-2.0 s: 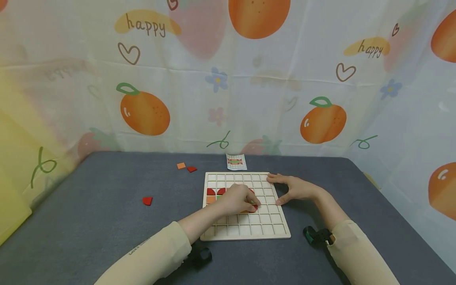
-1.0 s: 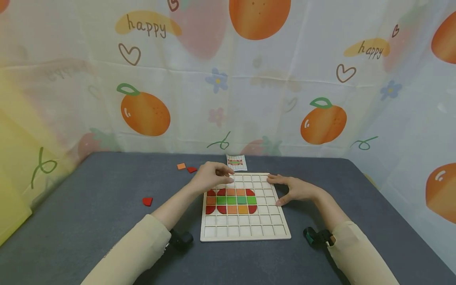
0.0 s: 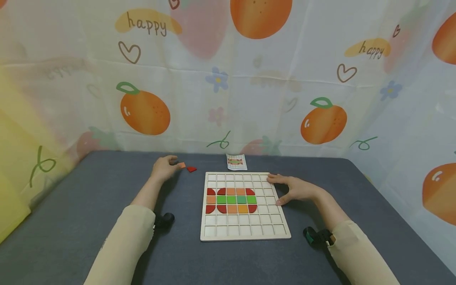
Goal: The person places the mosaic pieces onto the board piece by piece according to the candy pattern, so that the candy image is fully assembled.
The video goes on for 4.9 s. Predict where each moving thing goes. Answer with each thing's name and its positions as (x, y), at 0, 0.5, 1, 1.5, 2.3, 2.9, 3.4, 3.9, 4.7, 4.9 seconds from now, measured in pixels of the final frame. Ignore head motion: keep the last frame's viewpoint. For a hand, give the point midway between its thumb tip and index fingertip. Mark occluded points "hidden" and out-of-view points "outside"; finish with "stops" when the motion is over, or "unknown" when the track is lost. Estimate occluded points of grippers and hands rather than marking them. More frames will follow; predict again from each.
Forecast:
orange square mosaic piece: (182, 165) (182, 167) (180, 168) (191, 165) (229, 175) (260, 193) (261, 198) stops
left hand: (176, 160) (179, 165) (178, 166) (188, 163) (227, 174) (256, 191) (257, 195) (258, 197) (255, 190) (247, 184)

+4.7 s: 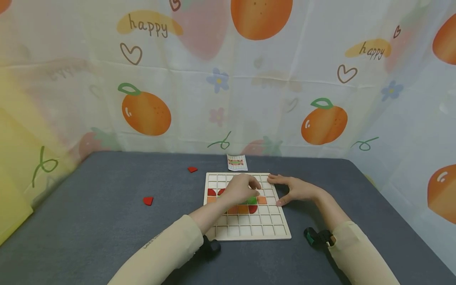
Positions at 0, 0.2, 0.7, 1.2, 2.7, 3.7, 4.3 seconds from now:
red quarter-circle mosaic piece: (192, 169) (192, 169) (192, 169) (192, 169) (191, 170) (227, 178) (255, 192)
left hand: (255, 191) (248, 184) (221, 166) (189, 161) (188, 169) (223, 173) (252, 188)

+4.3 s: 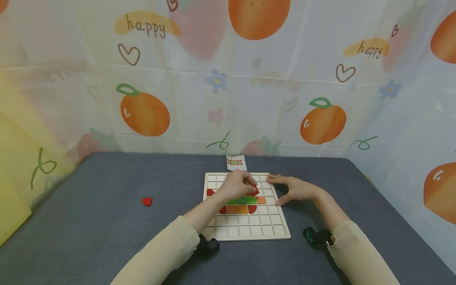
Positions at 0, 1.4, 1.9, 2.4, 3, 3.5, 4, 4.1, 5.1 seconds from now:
left hand: (251, 187) (257, 190) (258, 190) (252, 181) (183, 182) (147, 198) stops

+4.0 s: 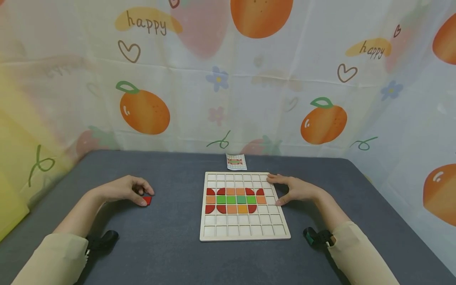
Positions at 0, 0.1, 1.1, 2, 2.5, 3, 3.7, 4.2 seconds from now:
red quarter-circle mosaic piece: (147, 199) (147, 199) (150, 198) (194, 193) (227, 201) (260, 206) (265, 208) (264, 209)
left hand: (146, 199) (146, 199) (147, 199) (193, 193) (226, 200) (256, 203) (263, 206) (261, 206)

